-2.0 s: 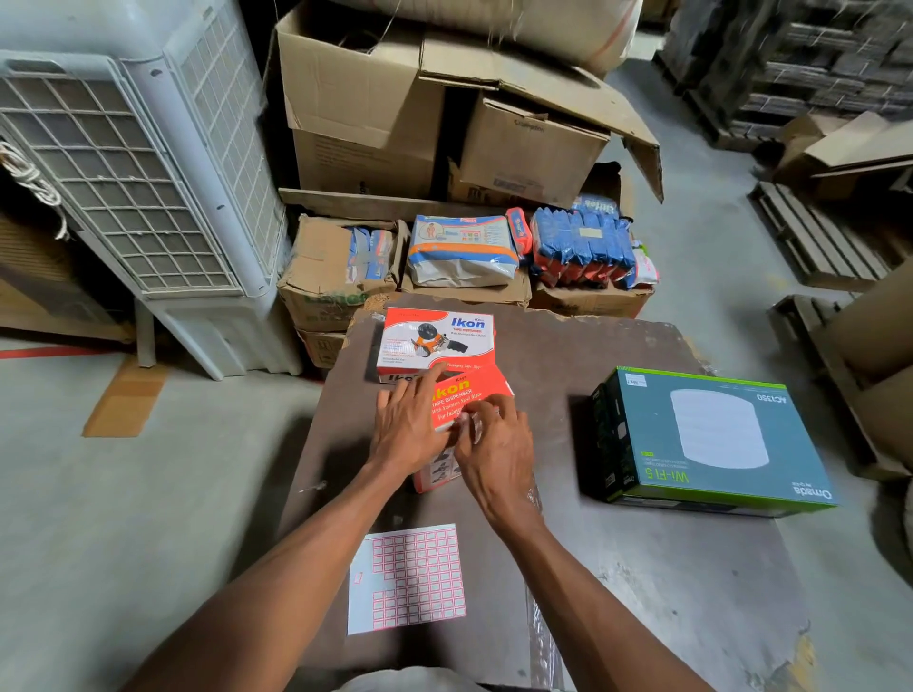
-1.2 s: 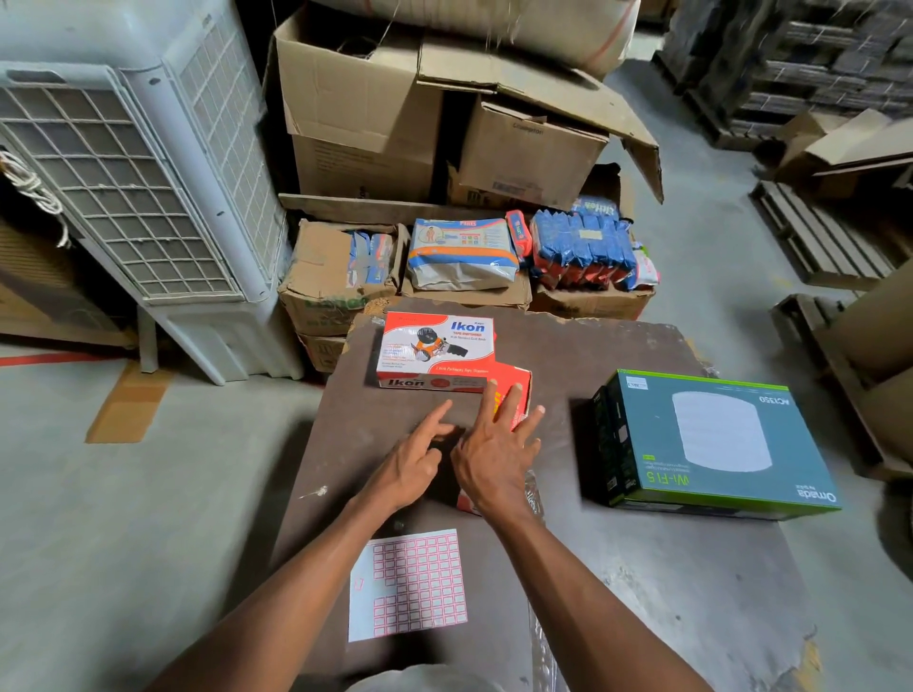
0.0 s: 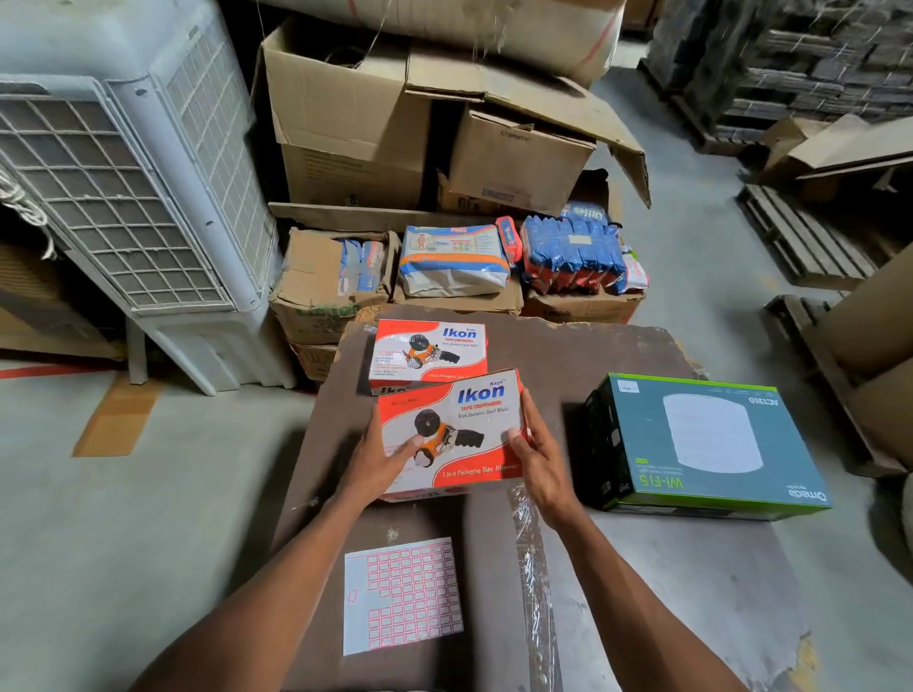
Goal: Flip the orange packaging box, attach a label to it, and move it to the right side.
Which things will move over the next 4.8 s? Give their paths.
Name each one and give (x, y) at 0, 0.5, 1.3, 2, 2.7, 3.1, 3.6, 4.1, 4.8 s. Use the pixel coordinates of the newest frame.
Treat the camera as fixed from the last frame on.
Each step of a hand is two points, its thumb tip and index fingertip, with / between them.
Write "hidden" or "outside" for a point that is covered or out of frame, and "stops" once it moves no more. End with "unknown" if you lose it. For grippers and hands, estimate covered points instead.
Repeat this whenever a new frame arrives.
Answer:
orange and white Ikon tape dispenser box: (451, 434) (466, 435) (606, 404) (699, 421) (709, 429) (708, 431) (718, 429) (739, 432) (739, 432)
left hand: (426, 435)/(397, 405) (433, 440)/(404, 387) (601, 411)/(577, 360) (711, 439)/(687, 392) (719, 446)/(698, 402) (714, 446)/(701, 402) (704, 442)/(706, 398) (595, 483)/(582, 437) (425, 462)/(405, 425)
right hand: (513, 434)/(524, 394) (484, 449)/(528, 394) (655, 406)/(677, 368) (765, 425)/(770, 389) (781, 431)/(781, 395) (774, 430)/(778, 397) (787, 413)/(798, 388) (660, 457)/(659, 430) (462, 450)/(461, 415)

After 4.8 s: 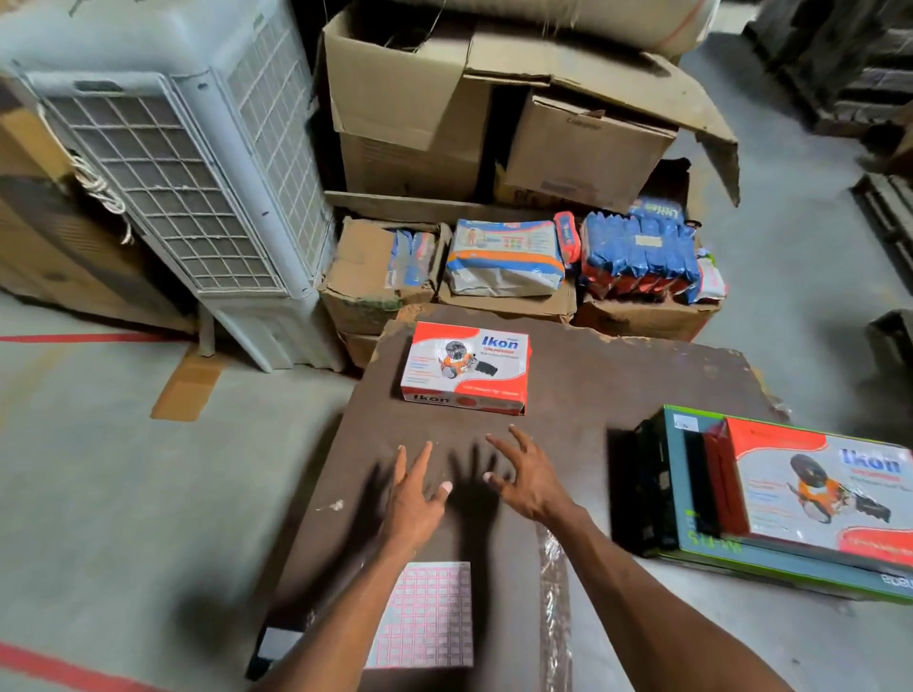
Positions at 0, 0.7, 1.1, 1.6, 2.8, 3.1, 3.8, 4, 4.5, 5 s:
orange and white Ikon tape dispenser box: (466, 367) (466, 363) (464, 367) (481, 408) (470, 464) (470, 447) (486, 464) (485, 466) (485, 467) (489, 473)
left hand: (446, 485)/(429, 443) (443, 406)/(429, 372) (452, 412)/(433, 378) (471, 455)/(442, 404) (501, 486)/(530, 438) (508, 461)/(522, 404) (452, 466)/(447, 408) (461, 458)/(462, 398) (454, 455)/(473, 425) (475, 447)/(492, 414)
right hand: (487, 476)/(491, 436) (481, 416)/(494, 390) (477, 404)/(495, 382) (502, 423)/(520, 390) (521, 478)/(532, 452) (544, 464)/(569, 427) (523, 460)/(524, 415) (521, 459)/(524, 415) (523, 474)/(524, 425) (524, 480)/(526, 430)

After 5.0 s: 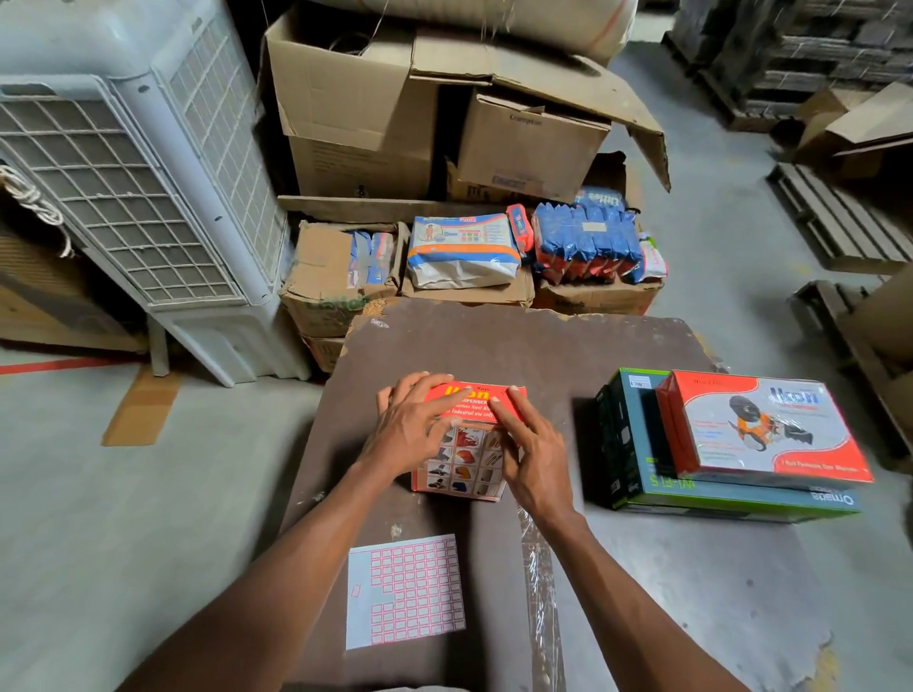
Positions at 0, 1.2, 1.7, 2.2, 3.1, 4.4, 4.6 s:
small red and white label sticker: hidden hidden hidden hidden (405, 521) (461, 426) (461, 426)
right hand: (500, 442)/(498, 394) (359, 581)/(370, 577) (369, 580)/(358, 562) (368, 574)/(364, 551) (423, 522)/(407, 525) (468, 428)/(463, 426) (464, 428)/(461, 428)

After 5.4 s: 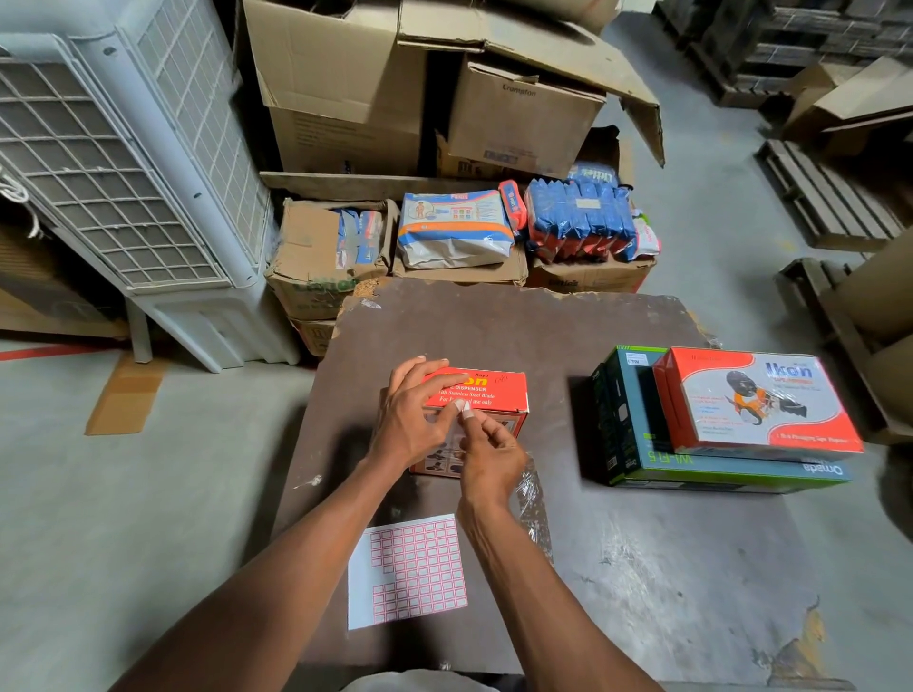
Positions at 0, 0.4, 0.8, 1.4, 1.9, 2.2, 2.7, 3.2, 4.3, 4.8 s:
orange and white Ikon tape dispenser box: (471, 419) (468, 420) (463, 427) (462, 429) (461, 430) (461, 431) (463, 431) (460, 429) (440, 414) (460, 428)
small red and white label sticker: (464, 407) (462, 406) (460, 411) (455, 412) (454, 412) (447, 415) (448, 414) hidden hidden hidden
left hand: (459, 398)/(459, 374) (458, 399)/(458, 374) (456, 404)/(459, 380) (455, 407)/(459, 382) (454, 408)/(460, 378) (447, 407)/(458, 380) (449, 407)/(459, 380) (445, 421)/(452, 372) (444, 433)/(468, 382) (459, 447)/(489, 401)
right hand: (464, 411)/(466, 414) (470, 418)/(465, 417) (477, 417)/(474, 404) (467, 416)/(470, 406) (475, 429)/(471, 406) (463, 424)/(462, 413) (464, 417)/(465, 410) (464, 431)/(463, 380) (497, 439)/(524, 393) (507, 439)/(525, 403)

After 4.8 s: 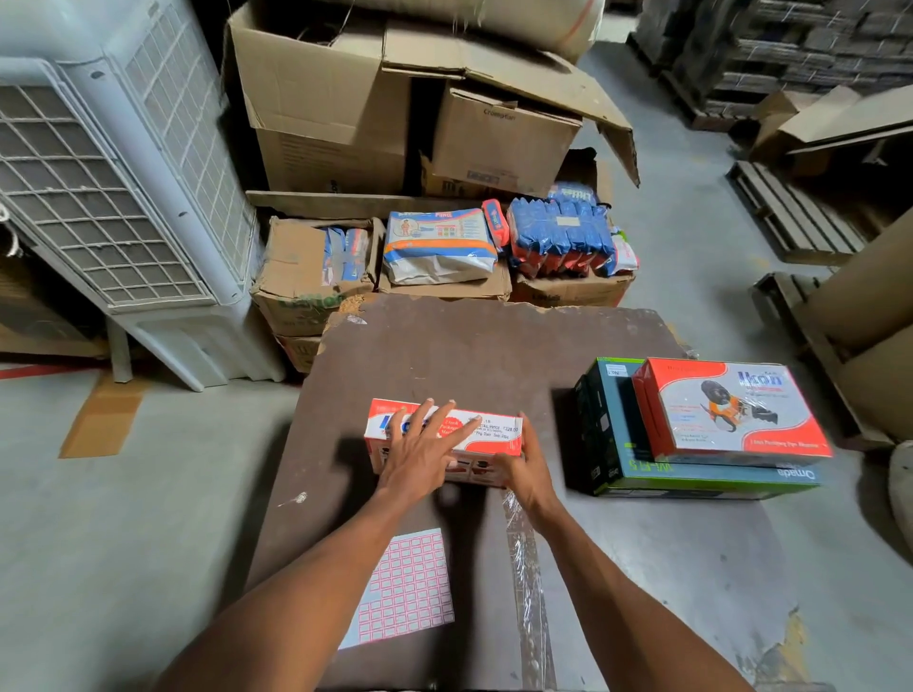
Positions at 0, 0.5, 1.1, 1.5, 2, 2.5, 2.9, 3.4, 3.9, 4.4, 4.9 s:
orange and white Ikon tape dispenser box: (445, 441) (444, 440) (449, 452) (444, 471) (445, 479) (452, 466) (500, 398) (679, 353) (751, 377) (762, 388) (765, 391)
left hand: (444, 460)/(473, 414) (427, 424)/(401, 390) (419, 461)/(400, 430) (413, 471)/(403, 441) (424, 493)/(406, 450) (428, 484)/(413, 445) (475, 413)/(456, 373) (658, 376)/(634, 334) (730, 406)/(712, 367) (737, 413)/(722, 374) (738, 413)/(724, 373)
right hand: (492, 451)/(509, 415) (506, 418)/(508, 417) (503, 435)/(507, 443) (482, 465)/(488, 450) (459, 492)/(478, 454) (464, 486)/(484, 442) (519, 414)/(535, 371) (713, 366)/(716, 330) (790, 387)/(786, 353) (807, 396)/(799, 366) (819, 392)/(803, 368)

